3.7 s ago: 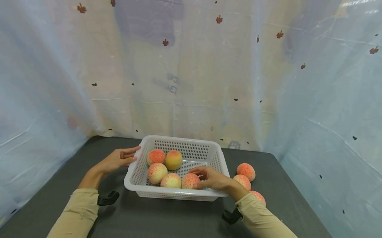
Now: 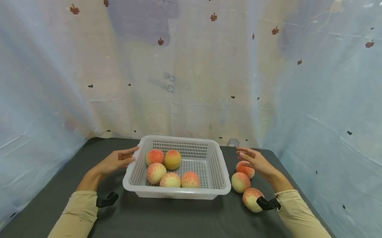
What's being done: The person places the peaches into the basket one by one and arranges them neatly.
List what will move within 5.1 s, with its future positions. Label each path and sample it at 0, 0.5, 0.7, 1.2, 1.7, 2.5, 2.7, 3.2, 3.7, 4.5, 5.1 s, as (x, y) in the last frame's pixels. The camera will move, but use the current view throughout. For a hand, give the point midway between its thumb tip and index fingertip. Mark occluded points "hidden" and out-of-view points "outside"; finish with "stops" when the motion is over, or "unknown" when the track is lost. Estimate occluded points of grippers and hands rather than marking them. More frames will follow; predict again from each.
orange-red peach: (245, 170) (245, 170) (245, 170) (245, 170) (245, 170) (245, 169) (246, 168) (249, 161) (245, 154) (229, 147) (216, 147)
right hand: (237, 152) (247, 149) (249, 150) (250, 158) (247, 165) (245, 168) (246, 166) (249, 159) (247, 151) (231, 144) (217, 144)

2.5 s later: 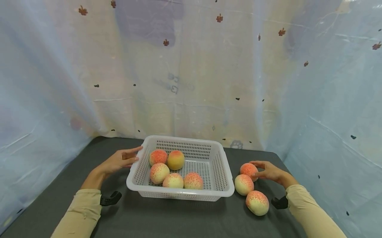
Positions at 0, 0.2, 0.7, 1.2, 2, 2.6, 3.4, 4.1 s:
orange-red peach: (249, 172) (250, 170) (252, 163) (249, 156) (233, 148) (219, 148) (205, 144) (197, 140)
right hand: (248, 170) (249, 168) (253, 161) (250, 154) (235, 146) (221, 146) (206, 141) (197, 138)

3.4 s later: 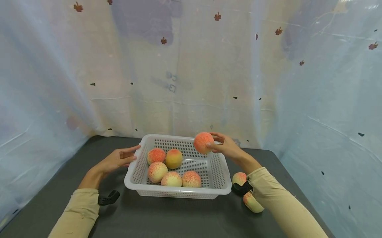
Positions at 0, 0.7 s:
orange-red peach: (204, 143) (195, 139)
right hand: (205, 140) (196, 137)

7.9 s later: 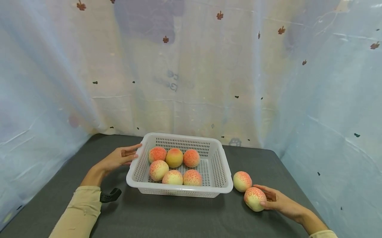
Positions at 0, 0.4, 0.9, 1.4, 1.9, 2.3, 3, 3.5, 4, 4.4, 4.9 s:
yellow and red speckled peach: (255, 199) (255, 199) (258, 197) (260, 184) (246, 169) (234, 160) (223, 154) (215, 151) (209, 153) (208, 158) (206, 162)
right hand: (255, 194) (255, 195) (258, 193) (260, 180) (247, 166) (234, 157) (222, 151) (212, 148) (206, 151) (204, 156) (202, 160)

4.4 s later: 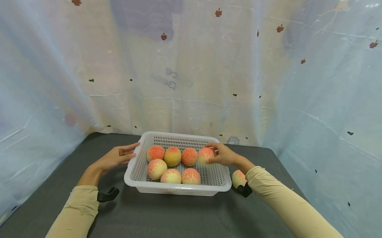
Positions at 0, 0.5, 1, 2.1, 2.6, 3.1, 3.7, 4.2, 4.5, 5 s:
yellow and red speckled peach: (207, 157) (205, 160) (206, 164) (203, 167) stops
right hand: (203, 155) (201, 159) (202, 163) (201, 159) (206, 152) (213, 153) (223, 155) (232, 158) (236, 161) (241, 167)

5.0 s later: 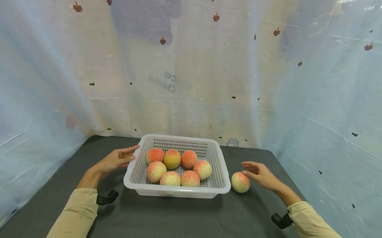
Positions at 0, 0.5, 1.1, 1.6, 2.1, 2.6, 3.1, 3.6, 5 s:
pale yellow blushed peach: (241, 182) (241, 182) (240, 182) (241, 181) (240, 182) (241, 178) (244, 171) (243, 165) (223, 158)
right hand: (240, 169) (241, 175) (241, 179) (241, 179) (240, 179) (241, 176) (244, 169) (244, 163) (221, 155)

